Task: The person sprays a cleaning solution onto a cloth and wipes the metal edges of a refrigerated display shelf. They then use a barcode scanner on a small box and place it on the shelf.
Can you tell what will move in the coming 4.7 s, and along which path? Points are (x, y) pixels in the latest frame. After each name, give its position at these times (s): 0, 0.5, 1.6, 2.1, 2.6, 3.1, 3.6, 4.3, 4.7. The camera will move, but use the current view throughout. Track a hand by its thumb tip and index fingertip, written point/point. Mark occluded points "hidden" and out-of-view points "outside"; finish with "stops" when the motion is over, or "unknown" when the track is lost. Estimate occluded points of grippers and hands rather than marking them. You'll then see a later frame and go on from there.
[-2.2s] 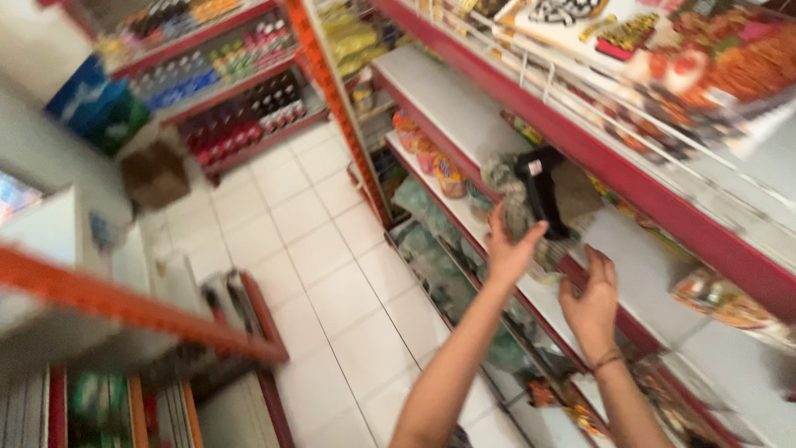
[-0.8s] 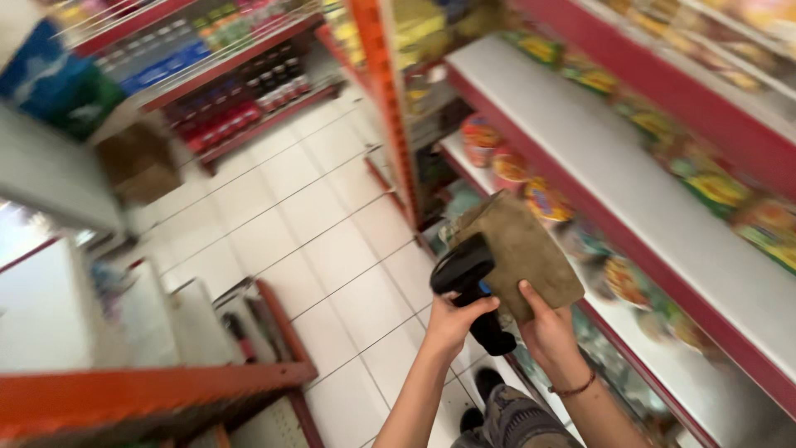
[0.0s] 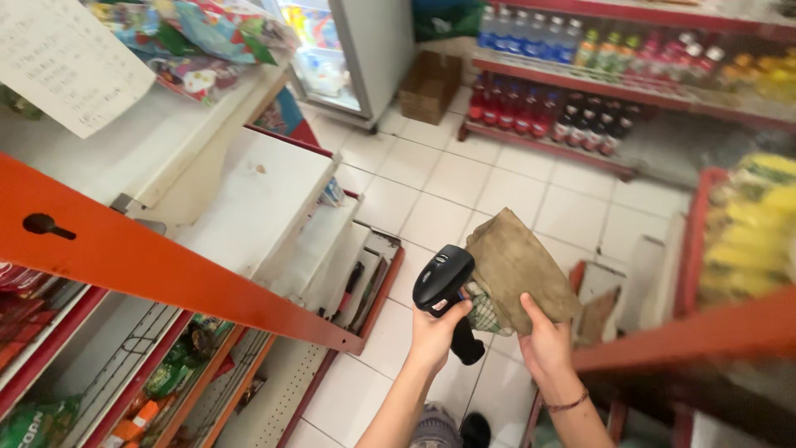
black barcode scanner: (448, 299) (426, 185) (242, 125) (162, 112) (116, 83) (114, 82) (114, 82) hidden hidden
olive-brown cleaning cloth: (520, 268) (462, 148) (233, 89) (162, 69) (106, 64) (118, 77) (93, 64) hidden hidden
green checkered rag: (485, 311) (451, 191) (253, 114) (175, 96) hidden hidden hidden hidden hidden
left hand: (472, 305)/(464, 290) (441, 186)/(435, 178) (251, 119)/(240, 121) (175, 109)/(158, 113) (141, 87)/(111, 92) (149, 87)/(121, 86) (202, 138)/(190, 138) (254, 205)/(251, 207) (249, 225)/(251, 226)
right hand: (525, 297)/(534, 276) (469, 167)/(470, 150) (250, 96)/(244, 91) (185, 75)/(176, 64) (141, 74)/(111, 64) (160, 91)/(145, 80) (153, 99)/(138, 94) (234, 192)/(228, 194) (249, 206)/(243, 208)

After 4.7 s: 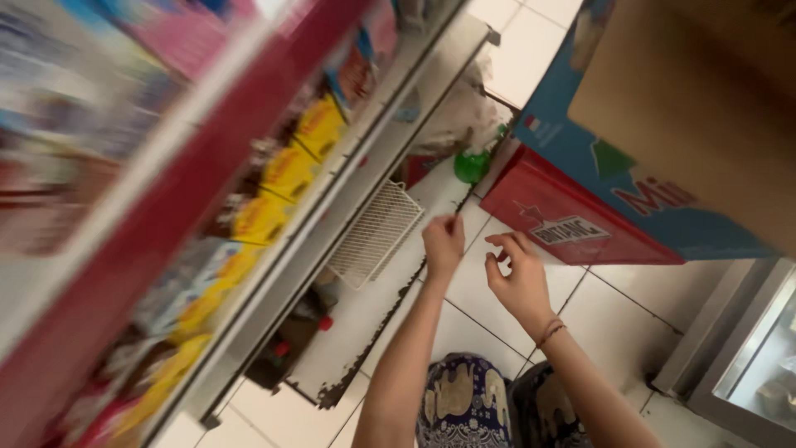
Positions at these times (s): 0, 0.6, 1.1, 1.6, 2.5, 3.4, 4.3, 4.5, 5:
green spray bottle: (473, 163) (474, 155) (460, 214) hidden hidden hidden hidden hidden hidden
left hand: (461, 219)/(460, 221) (463, 143)/(464, 151) (465, 221)/(473, 240) unknown
right hand: (491, 258)/(488, 242) (495, 252)/(492, 234) (484, 274)/(527, 221) outside/(575, 447) unknown

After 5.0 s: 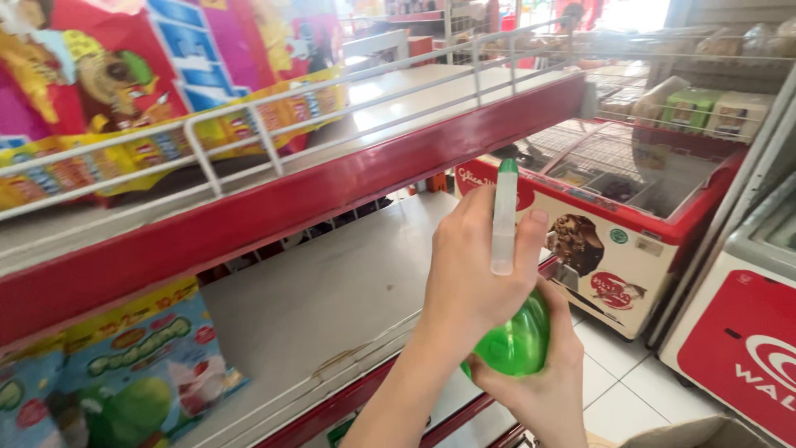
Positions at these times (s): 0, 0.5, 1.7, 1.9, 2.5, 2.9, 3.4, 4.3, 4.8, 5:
green spray bottle: (510, 321) (551, 370) outside outside outside outside outside outside outside outside
left hand: (540, 210)/(520, 209) (570, 282)/(555, 272) outside outside outside outside outside outside (477, 435)/(471, 443) (489, 424)/(479, 431)
right hand: (469, 354)/(527, 277) (514, 406)/(562, 337) outside outside outside outside outside outside outside outside

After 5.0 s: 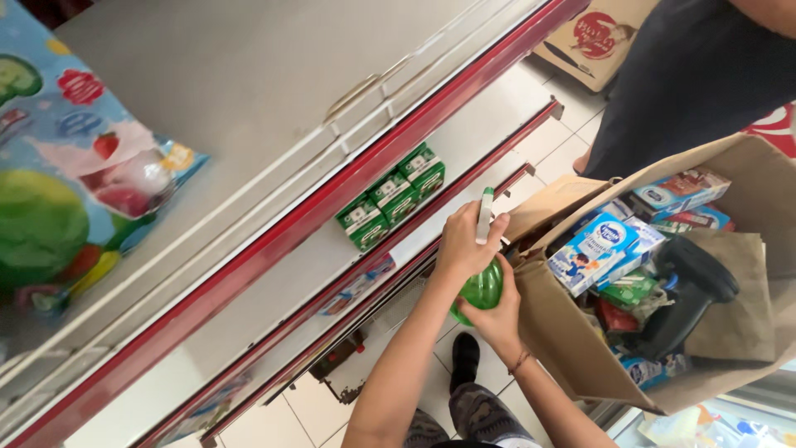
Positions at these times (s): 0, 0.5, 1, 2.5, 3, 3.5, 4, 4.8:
olive-brown cleaning cloth: (734, 299) (734, 299) (734, 299) (734, 299) (734, 299) (734, 299) (681, 292) (655, 360)
green spray bottle: (481, 276) (484, 274) (413, 353) (299, 333) (292, 336) stops
left hand: (506, 214)/(488, 219) (514, 213)/(500, 217) (414, 379)/(389, 322) (313, 325)/(329, 324) (388, 348)/(393, 338) (660, 333)/(660, 308) (653, 347)/(698, 299) (693, 426)/(665, 284)
right hand: (460, 296)/(494, 253) (462, 293)/(497, 251) (427, 372)/(421, 329) (351, 395)/(341, 357) (401, 357)/(402, 329) (690, 314)/(725, 278) (700, 303)/(706, 294) (661, 334)/(648, 293)

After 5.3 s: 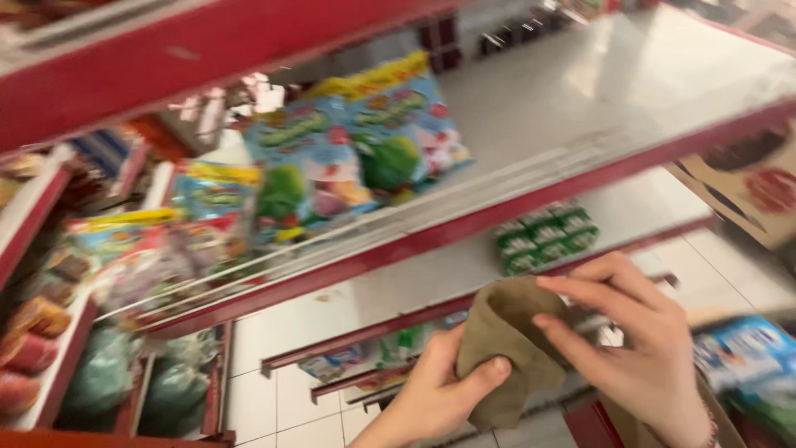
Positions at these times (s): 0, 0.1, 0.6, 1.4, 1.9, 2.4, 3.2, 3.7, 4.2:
olive-brown cleaning cloth: (512, 348) (435, 290) (16, 93) outside outside outside outside (65, 28) outside
left hand: (501, 363)/(509, 326) (441, 344)/(444, 302) (188, 133)/outside (40, 124)/outside outside outside outside (174, 122)/(148, 24) (74, 112)/(62, 32)
right hand: (542, 319)/(547, 277) (505, 282)/(505, 240) (448, 179)/(442, 144) (255, 149)/(241, 103) (29, 130)/outside (39, 148)/outside (132, 132)/outside (162, 121)/outside (331, 78)/outside

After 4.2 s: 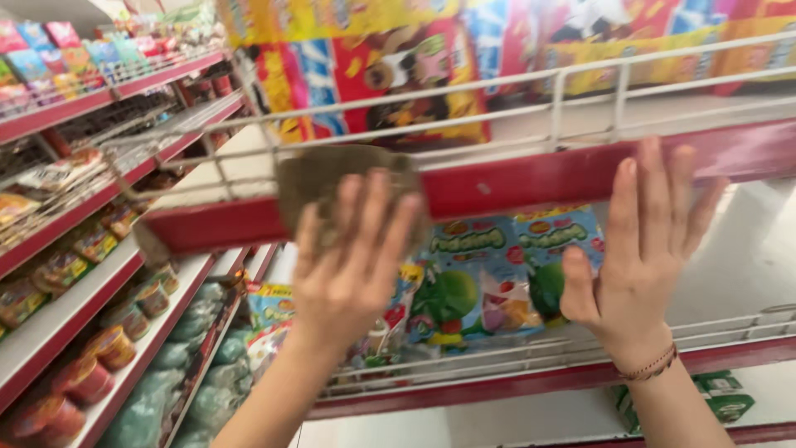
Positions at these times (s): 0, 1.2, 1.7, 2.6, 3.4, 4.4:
olive-brown cleaning cloth: (351, 197) outside outside (369, 210) (248, 266) (327, 250)
left hand: (384, 233)/(404, 191) outside outside (395, 246)/(403, 200) (302, 286)/(286, 243) (356, 284)/(363, 234)
right hand: (576, 238)/(628, 157) outside outside (510, 287)/(526, 229) (438, 230)/(441, 231) (479, 245)/(491, 246)

